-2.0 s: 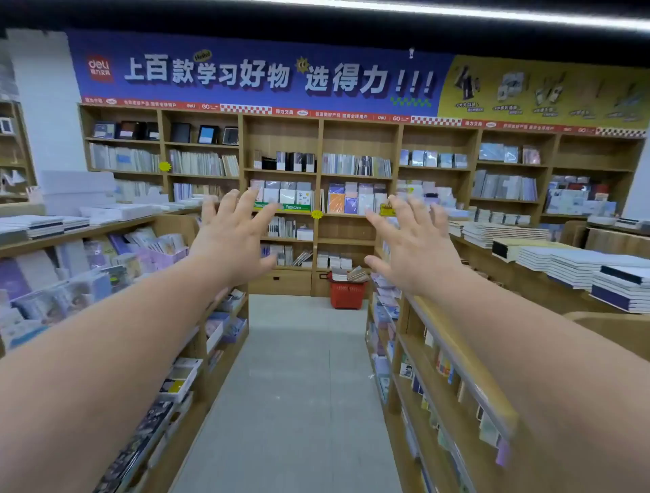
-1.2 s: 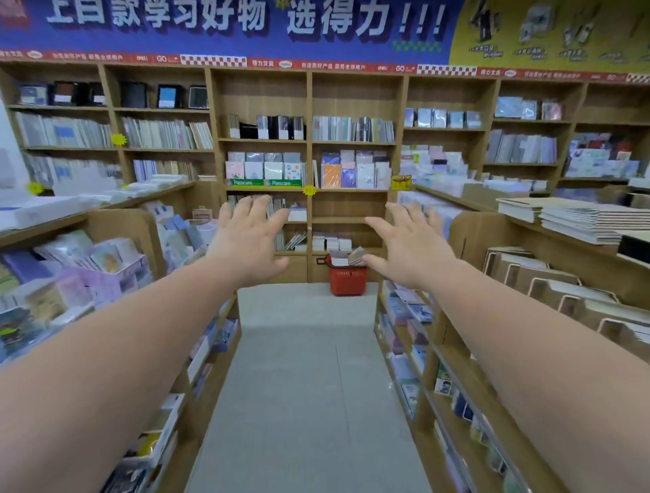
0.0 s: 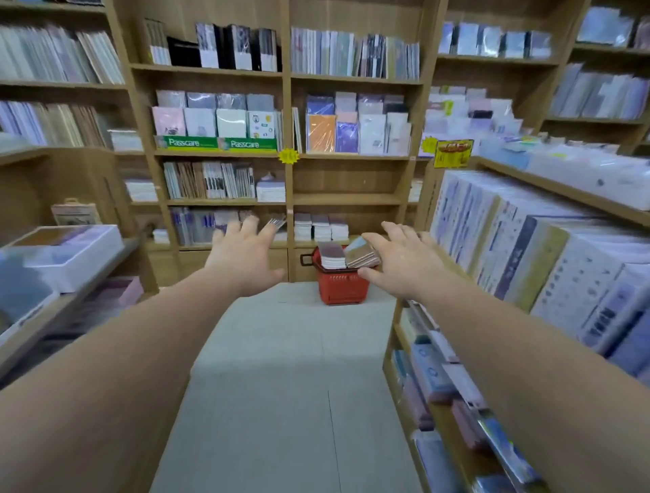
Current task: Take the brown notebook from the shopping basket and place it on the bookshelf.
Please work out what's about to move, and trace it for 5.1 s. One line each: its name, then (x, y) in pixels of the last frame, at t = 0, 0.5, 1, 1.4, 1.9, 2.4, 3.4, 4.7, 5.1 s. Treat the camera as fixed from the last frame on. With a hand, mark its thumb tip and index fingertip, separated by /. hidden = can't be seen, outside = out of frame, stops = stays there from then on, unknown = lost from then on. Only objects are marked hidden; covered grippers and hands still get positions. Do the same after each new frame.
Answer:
left hand: (285, 269)/(273, 223) (319, 214)/(312, 192) (334, 204)/(327, 190) (338, 190)/(335, 181) (348, 196)/(343, 191) (344, 205)/(337, 203) (365, 238)/(356, 243) (364, 256)/(354, 258) (362, 254)/(354, 259)
right hand: (358, 267)/(365, 231) (359, 216)/(364, 201) (359, 206)/(363, 198) (361, 196)/(368, 192) (370, 200)/(372, 199) (361, 201)/(359, 201) (365, 233)/(358, 236) (360, 251)/(350, 250) (360, 251)/(351, 250)

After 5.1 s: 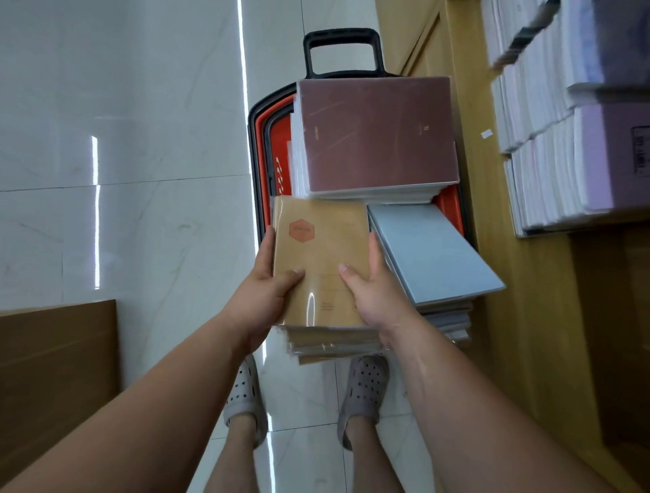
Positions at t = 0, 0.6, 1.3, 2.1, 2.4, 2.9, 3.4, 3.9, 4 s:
brown notebook stack with red hexagon logo: (322, 263) (296, 316) (401, 449) (589, 351) (592, 316) (577, 306) (587, 298) stops
left hand: (300, 270)/(276, 224) (266, 334)/(251, 268) (338, 459)/(352, 325) (572, 332)/(614, 321) (576, 287)/(594, 290) (514, 286)/(570, 270) (527, 278)/(557, 254) (509, 261)/(566, 247) (510, 263)/(569, 248)
right hand: (342, 262)/(374, 228) (320, 320)/(359, 281) (446, 472)/(515, 405) (592, 399)/(641, 406) (598, 355)/(619, 355) (555, 332)/(603, 333) (547, 311)/(608, 324) (524, 301)/(611, 319) (520, 305)/(612, 322)

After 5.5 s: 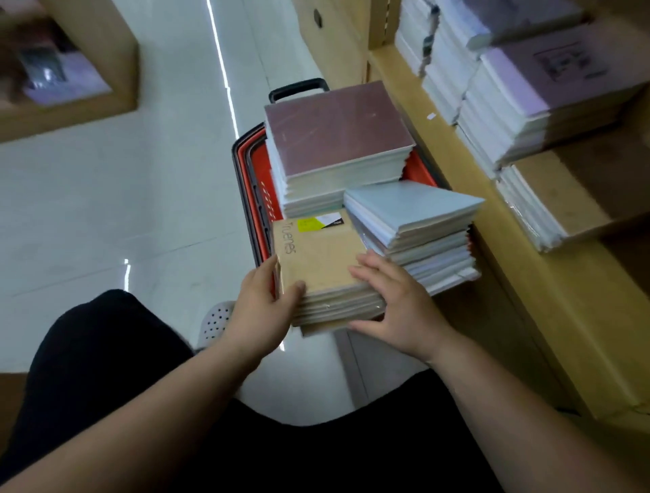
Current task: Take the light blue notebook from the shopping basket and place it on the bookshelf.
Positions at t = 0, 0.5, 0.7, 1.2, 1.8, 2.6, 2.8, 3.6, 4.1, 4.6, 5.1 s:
brown Truenes notebook stack with yellow label: (323, 262) (325, 269) (324, 268) (317, 276) (318, 279) (394, 113) (522, 131) (608, 162) (609, 166) (611, 159) (609, 154)
left hand: (299, 284)/(293, 261) (307, 282)/(284, 255) (304, 285)/(284, 253) (287, 294)/(270, 261) (288, 292)/(281, 250) (343, 139)/(341, 71) (462, 130)/(471, 82) (538, 188)/(569, 138) (522, 192)/(590, 140) (574, 192)/(611, 166) (487, 168)/(512, 131)
right hand: (344, 322)/(350, 265) (344, 329)/(346, 267) (334, 325)/(346, 267) (350, 287)/(362, 270) (347, 294)/(345, 273) (422, 165)/(474, 116) (531, 176)/(603, 151) (551, 231)/(647, 206) (534, 220)/(625, 208) (599, 179)/outside (549, 207)/(582, 190)

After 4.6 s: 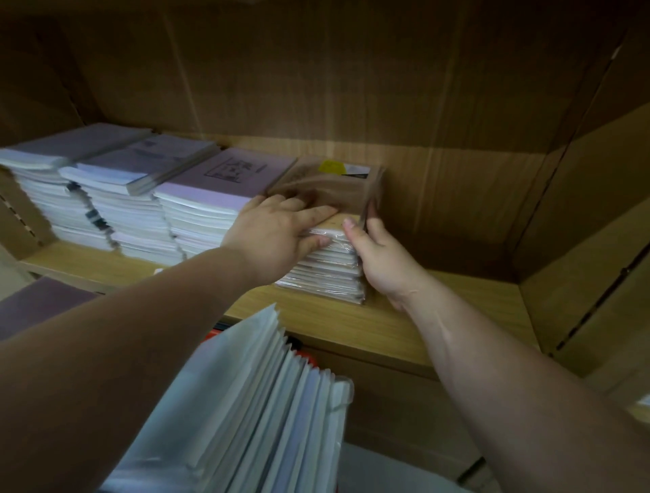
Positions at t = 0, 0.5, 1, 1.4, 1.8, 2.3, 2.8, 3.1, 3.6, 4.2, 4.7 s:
light blue notebook stack: (198, 407) (198, 407) (165, 423) (134, 448) outside outside outside outside (131, 418) (493, 272) (453, 290)
left hand: (332, 235)/(332, 205) (241, 266)/(232, 220) (155, 420)/(56, 445) (149, 462)/(124, 434) outside/(140, 431) outside/(123, 425) outside/(134, 409) outside/(59, 394) outside/(105, 290) (437, 282)/(429, 231) (424, 385)/(401, 270)
right hand: (337, 214)/(357, 196) (332, 254)/(337, 223) (245, 316)/(230, 321) (239, 347)/(230, 342) (244, 437)/(247, 376) (265, 432)/(245, 400) (264, 414)/(255, 374) (256, 435)/(237, 381) (309, 401)/(340, 282) (552, 293)/(561, 259) (506, 306)/(522, 282)

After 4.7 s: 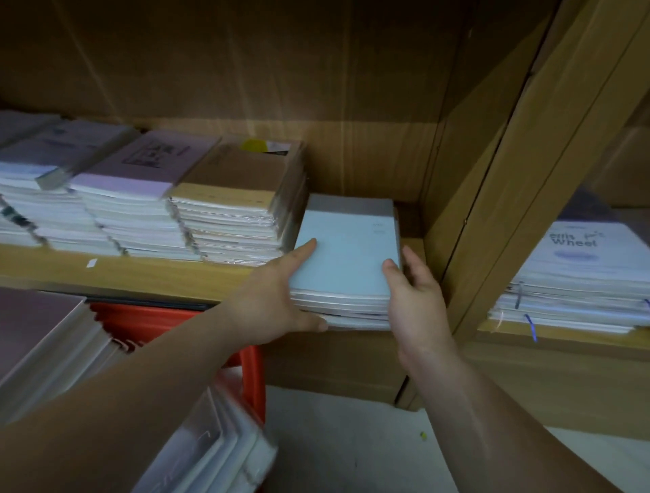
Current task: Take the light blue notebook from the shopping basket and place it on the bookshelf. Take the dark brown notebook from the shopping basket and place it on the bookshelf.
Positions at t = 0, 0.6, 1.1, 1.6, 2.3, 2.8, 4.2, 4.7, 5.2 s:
light blue notebook stack: (347, 249) (340, 228) (340, 220) (337, 214) (337, 264) stops
plastic-wrapped Nusign notebook stack: (203, 442) (203, 442) (203, 442) (203, 442) (203, 442) (153, 472) (147, 313) (344, 209) (339, 210)
left hand: (329, 327)/(312, 237) (317, 278)/(311, 218) (293, 281)/(296, 226) (288, 261)/(289, 218) (268, 274)/(266, 213) (117, 455)/(78, 411) (111, 355)/(30, 269) (317, 243)/(314, 202) (311, 261)/(301, 215)
right hand: (391, 257)/(409, 237) (372, 247)/(394, 221) (341, 285)/(371, 220) (338, 248)/(360, 212) (299, 235)/(327, 186) (176, 390)/(173, 362) (210, 293)/(231, 222) (382, 199)/(393, 177) (358, 197)/(380, 175)

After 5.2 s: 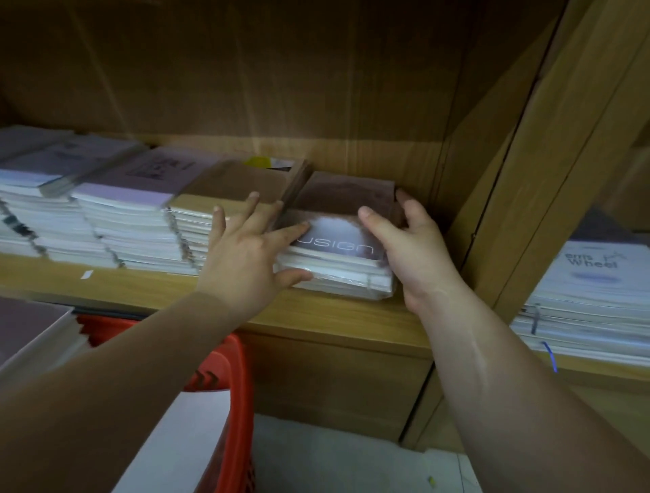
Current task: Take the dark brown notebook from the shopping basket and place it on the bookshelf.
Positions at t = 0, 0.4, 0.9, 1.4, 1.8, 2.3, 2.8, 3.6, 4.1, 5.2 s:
plastic-wrapped Nusign notebook stack: (340, 224) (339, 213) (340, 208) (338, 205) stops
dark reddish-brown notebook stack: (25, 327) (25, 327) (25, 327) (25, 327) (25, 327) (25, 327) outside outside outside hidden
left hand: (310, 275)/(301, 228) (309, 258)/(309, 212) (342, 252)/(330, 219) (313, 228)/(310, 211) (319, 240)/(314, 201) (92, 330)/(101, 260) outside outside outside outside
right hand: (360, 208)/(383, 188) (337, 228)/(367, 198) (343, 247)/(362, 218) (365, 215)/(376, 197) (366, 218)/(373, 203) (194, 273)/(233, 215) outside/(28, 346) outside/(16, 368) outside/(18, 391) outside

